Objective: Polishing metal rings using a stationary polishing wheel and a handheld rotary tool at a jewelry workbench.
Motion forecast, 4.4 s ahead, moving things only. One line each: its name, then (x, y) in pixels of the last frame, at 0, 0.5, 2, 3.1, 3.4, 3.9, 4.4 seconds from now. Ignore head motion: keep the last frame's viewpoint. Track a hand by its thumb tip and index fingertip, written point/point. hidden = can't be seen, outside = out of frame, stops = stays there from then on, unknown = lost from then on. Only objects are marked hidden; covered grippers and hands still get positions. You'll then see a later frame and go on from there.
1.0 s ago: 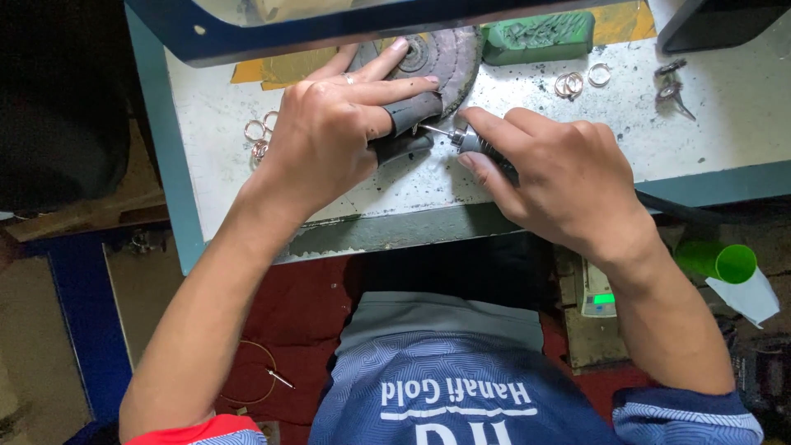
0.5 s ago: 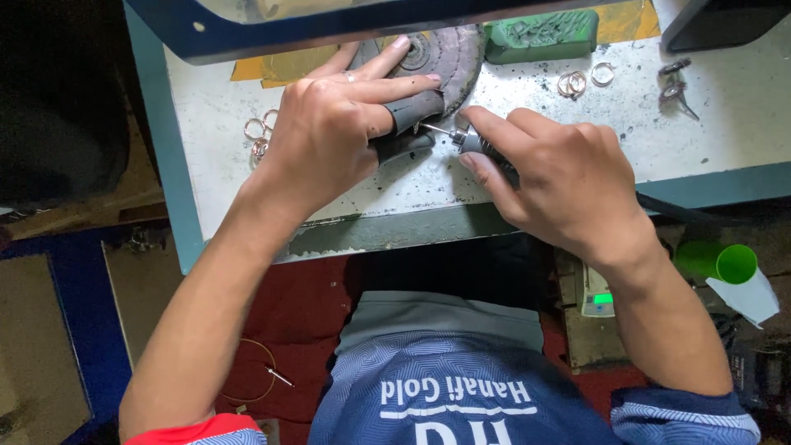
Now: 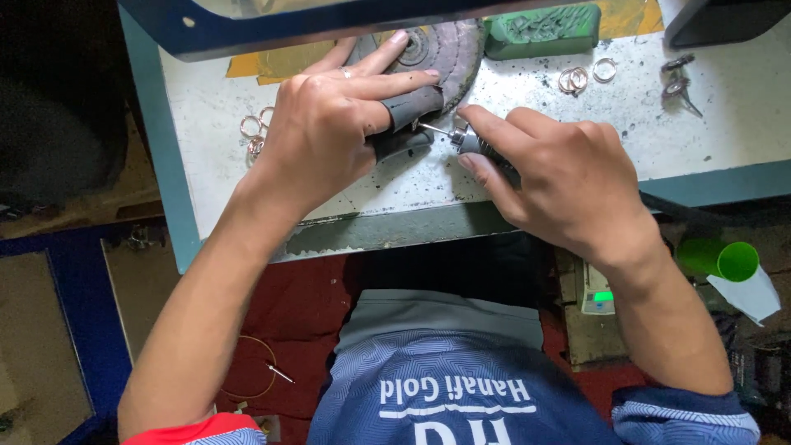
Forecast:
handheld rotary tool: (483, 148) (526, 147) (625, 69) (439, 87) (443, 93) (552, 126) (615, 95)
rose gold ring: (415, 125) (416, 123) (329, 126) hidden hidden hidden hidden
rose gold ring: (604, 70) (604, 70) hidden (408, 108) (411, 111) (415, 118) (414, 120)
left hand: (379, 113)/(409, 125) (349, 121)/(354, 161) (286, 165)/(273, 174) (352, 142)/(372, 151) (372, 132)/(390, 132) (373, 131)/(370, 162) (365, 131)/(364, 164)
right hand: (468, 160)/(467, 105) (511, 158)/(518, 106) (607, 81)/(628, 27) (415, 115)/(447, 21) (422, 117)/(449, 20) (520, 125)/(556, 70) (591, 94)/(616, 63)

